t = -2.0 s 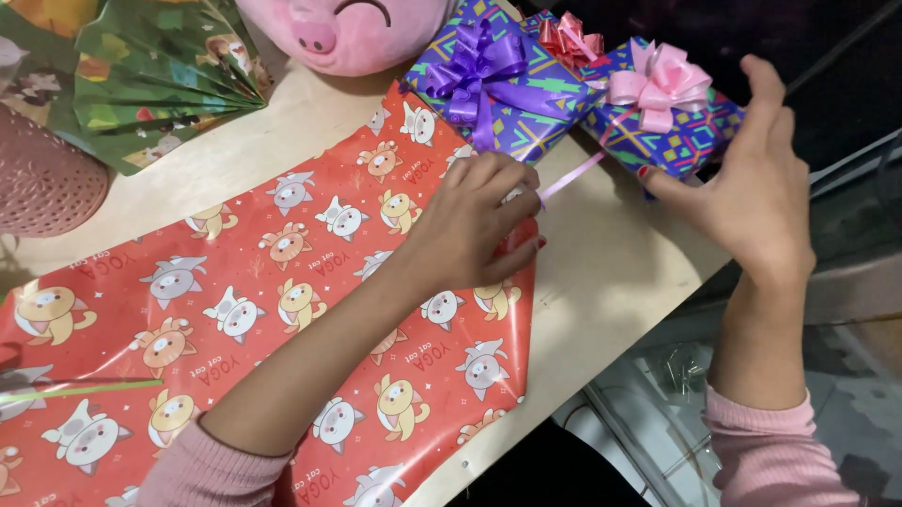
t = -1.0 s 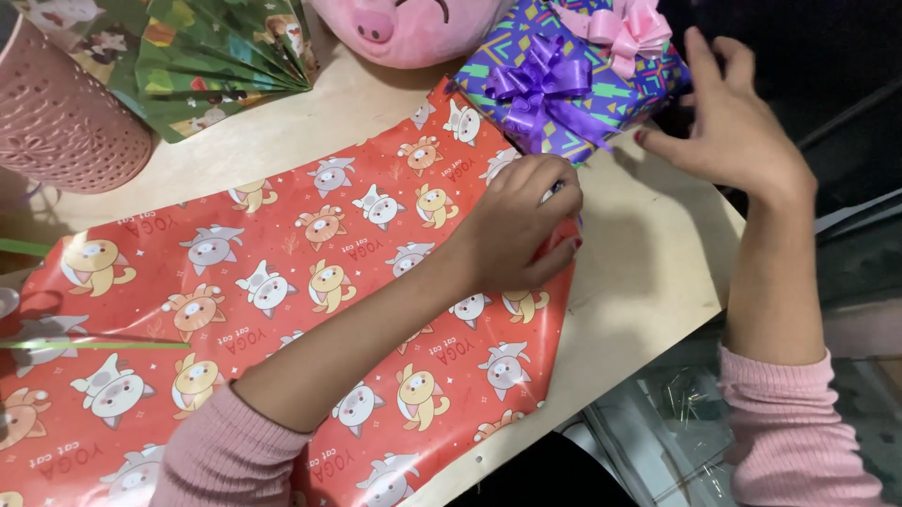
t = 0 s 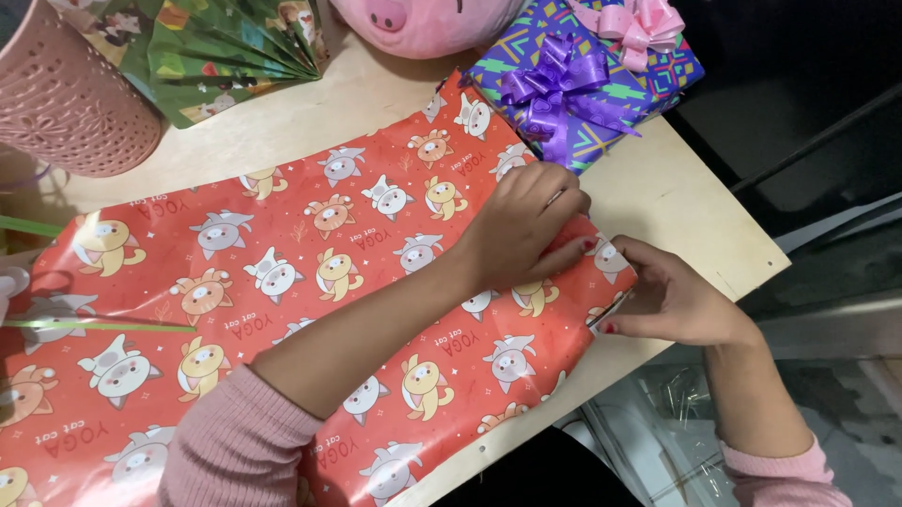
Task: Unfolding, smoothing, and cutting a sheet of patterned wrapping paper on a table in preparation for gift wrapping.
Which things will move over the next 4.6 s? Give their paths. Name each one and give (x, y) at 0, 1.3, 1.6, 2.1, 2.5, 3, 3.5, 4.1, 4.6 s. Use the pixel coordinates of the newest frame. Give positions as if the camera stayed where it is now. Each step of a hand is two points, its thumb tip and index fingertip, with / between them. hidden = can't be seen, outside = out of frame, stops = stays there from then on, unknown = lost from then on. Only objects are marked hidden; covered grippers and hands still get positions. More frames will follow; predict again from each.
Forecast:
red cat-patterned wrapping paper: (303, 296) (298, 312) (306, 332) (316, 346) (302, 367) (305, 363) (301, 363) (337, 384) (349, 379)
left hand: (591, 235)/(580, 210) (545, 292)/(502, 202) (458, 227)/(420, 157) (346, 263)/(312, 212) (309, 293)/(238, 234) (296, 290)/(224, 236) (275, 286)/(198, 237) (314, 311)/(250, 243) (237, 268)/(107, 250)
right hand: (592, 326)/(585, 272) (579, 329)/(541, 274) (540, 338)/(538, 277) (492, 273)/(508, 236) (370, 298)/(325, 228) (351, 288)/(317, 219) (357, 286)/(318, 219) (368, 277)/(358, 216) (365, 262)/(356, 199)

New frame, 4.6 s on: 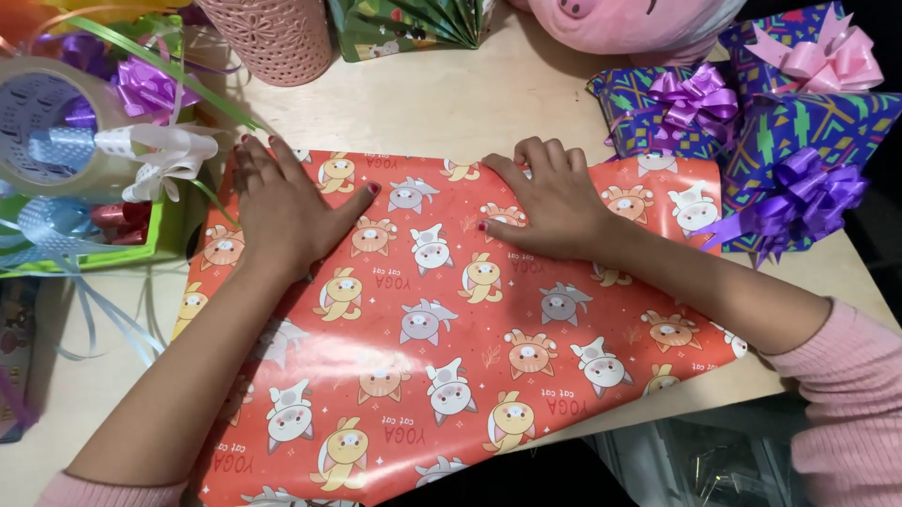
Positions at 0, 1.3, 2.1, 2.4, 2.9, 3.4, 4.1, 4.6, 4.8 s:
red cat-patterned wrapping paper: (437, 321) (490, 138) (435, 102) (413, 122) (419, 132) (405, 140) (394, 133) stops
black-handled scissors: hidden hidden (213, 231) (213, 231) (213, 231) (213, 231) (213, 231) (261, 259) (282, 270)
left hand: (376, 190)/(276, 144) (251, 113)/(189, 25) (319, 140)/(307, 110) (289, 132)/(277, 88) (327, 165)/(322, 107) (316, 145)/(314, 125) (291, 205)/(297, 183) (297, 164)/(305, 137) (297, 158)/(302, 127)
right hand: (484, 220)/(492, 160) (623, 24)/(605, 9) (583, 52)/(578, 20) (540, 123)/(556, 63) (531, 142)/(547, 62) (474, 177)/(459, 141) (392, 260)/(406, 226) (302, 357)/(281, 347) (240, 317)/(251, 294)

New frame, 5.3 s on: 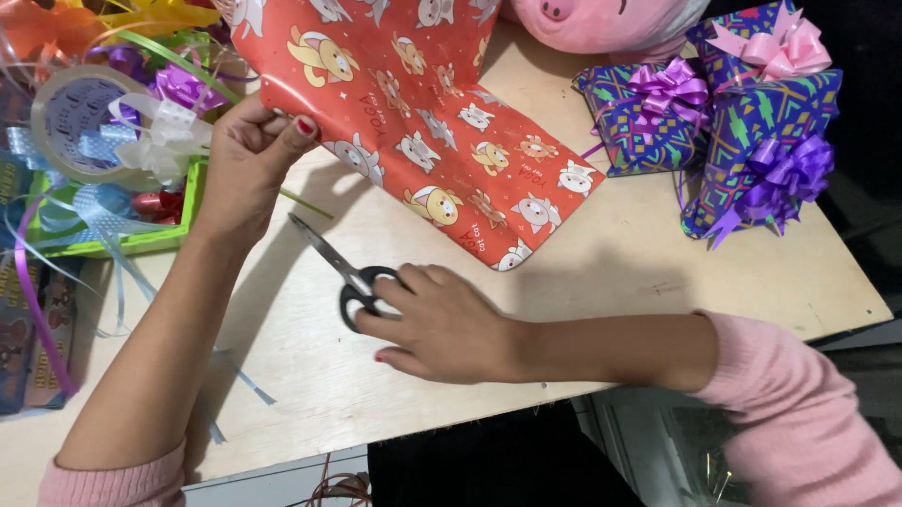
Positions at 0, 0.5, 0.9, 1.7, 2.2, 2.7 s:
blue patterned gift with dark purple bow: (761, 155) (761, 155) (761, 155) (731, 128) (667, 91) (665, 88)
black-handled scissors: (350, 276) (529, 293) (543, 302) stops
right hand: (378, 355)/(362, 316) (577, 332)/(573, 322) (632, 276)/(642, 242) (705, 203)/(810, 93) (627, 137)/(678, 70) (611, 140)/(692, 31)

